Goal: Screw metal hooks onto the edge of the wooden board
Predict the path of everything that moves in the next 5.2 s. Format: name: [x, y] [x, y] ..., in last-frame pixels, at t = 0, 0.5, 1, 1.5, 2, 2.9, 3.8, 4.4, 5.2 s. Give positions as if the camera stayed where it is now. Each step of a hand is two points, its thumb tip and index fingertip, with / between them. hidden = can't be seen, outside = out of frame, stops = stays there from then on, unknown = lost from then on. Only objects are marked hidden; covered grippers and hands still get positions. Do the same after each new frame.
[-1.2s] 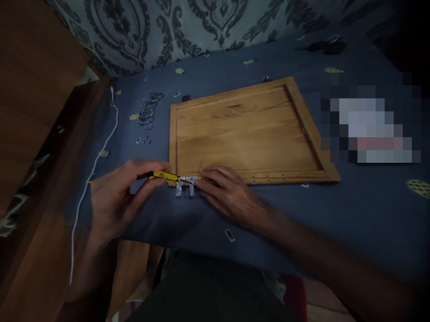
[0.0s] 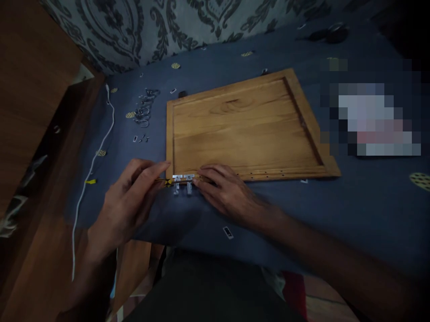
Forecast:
yellow-handled screwdriver: [166, 182] [163, 181] [169, 181] [177, 182] [180, 183] [177, 184] [172, 184] [173, 183] [182, 183]
left hand: [158, 181]/[171, 167] [155, 177]/[168, 172] [160, 179]/[171, 175] [161, 189]/[180, 182] [143, 184]/[175, 187] [149, 182]/[167, 189] [147, 187]/[160, 194] [153, 188]/[164, 191] [158, 187]/[169, 194]

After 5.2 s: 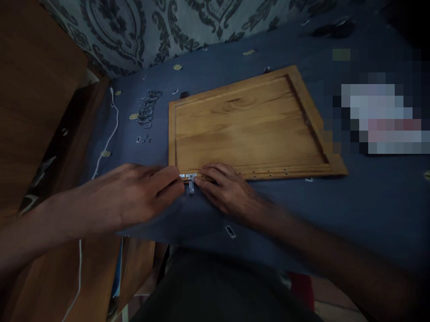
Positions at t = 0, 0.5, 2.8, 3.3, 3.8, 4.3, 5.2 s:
yellow-handled screwdriver: [185, 182] [185, 181] hidden [167, 182] [170, 182] [181, 183] [174, 181]

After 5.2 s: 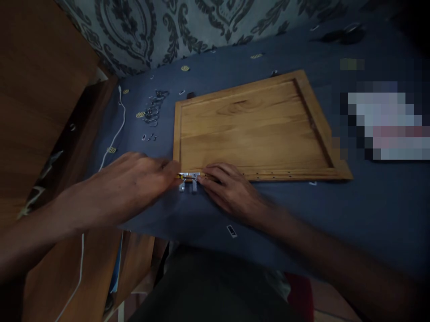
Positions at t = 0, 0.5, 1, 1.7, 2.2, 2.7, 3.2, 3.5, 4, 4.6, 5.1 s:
yellow-handled screwdriver: [179, 176] [163, 172] [145, 167] [150, 163] [155, 162] stops
silver metal hook: hidden hidden hidden hidden hidden hidden hidden [162, 128] [207, 160] [208, 183] [206, 181]
right hand: [204, 186]/[197, 182] [205, 186]/[197, 181] [206, 186]/[196, 181] [208, 184]/[195, 182] [215, 175]/[206, 173] [214, 173]/[209, 172] [214, 172]/[209, 173] [214, 170]/[205, 169] [220, 178]/[222, 144] [207, 194]/[209, 200] [205, 192]/[205, 196]

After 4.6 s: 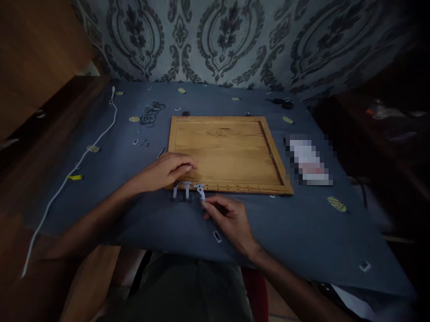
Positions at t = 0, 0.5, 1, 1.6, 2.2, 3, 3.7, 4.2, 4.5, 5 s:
left hand: [191, 167]/[196, 171] [193, 203]/[194, 182] [196, 204]/[193, 187] [195, 207]/[190, 187] [201, 207]/[194, 189] [200, 200]/[195, 190] [199, 200]/[196, 189] [199, 202]/[196, 189] stops
right hand: [202, 201]/[201, 208] [199, 200]/[197, 204] [198, 199]/[195, 205] [198, 198]/[194, 204] [198, 198]/[195, 207] [200, 196]/[195, 204] [210, 198]/[198, 190] stops

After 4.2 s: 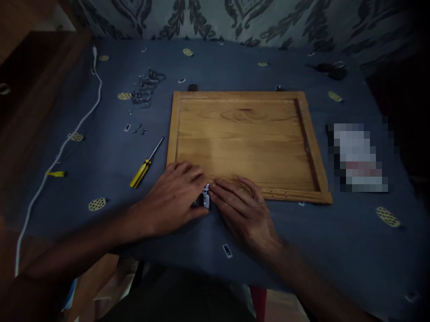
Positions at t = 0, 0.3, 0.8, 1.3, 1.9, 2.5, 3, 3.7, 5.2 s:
left hand: [205, 208]/[203, 192] [205, 208]/[203, 192] [206, 211]/[201, 193] [190, 161]/[192, 167] [196, 209]/[192, 184] [192, 207]/[187, 190] [192, 205]/[188, 190] [158, 146]/[164, 145] [142, 128]/[147, 129]

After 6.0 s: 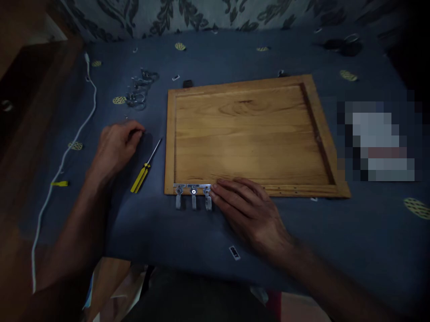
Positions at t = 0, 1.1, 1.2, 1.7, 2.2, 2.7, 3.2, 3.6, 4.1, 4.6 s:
left hand: [141, 132]/[146, 133] [141, 134]/[148, 133] [155, 140]/[159, 139] [201, 224]/[191, 187] [198, 213]/[193, 189] [199, 210]/[193, 190] [188, 188]/[183, 168] [139, 132]/[146, 132] [114, 126]/[124, 125] [140, 135]/[144, 137]

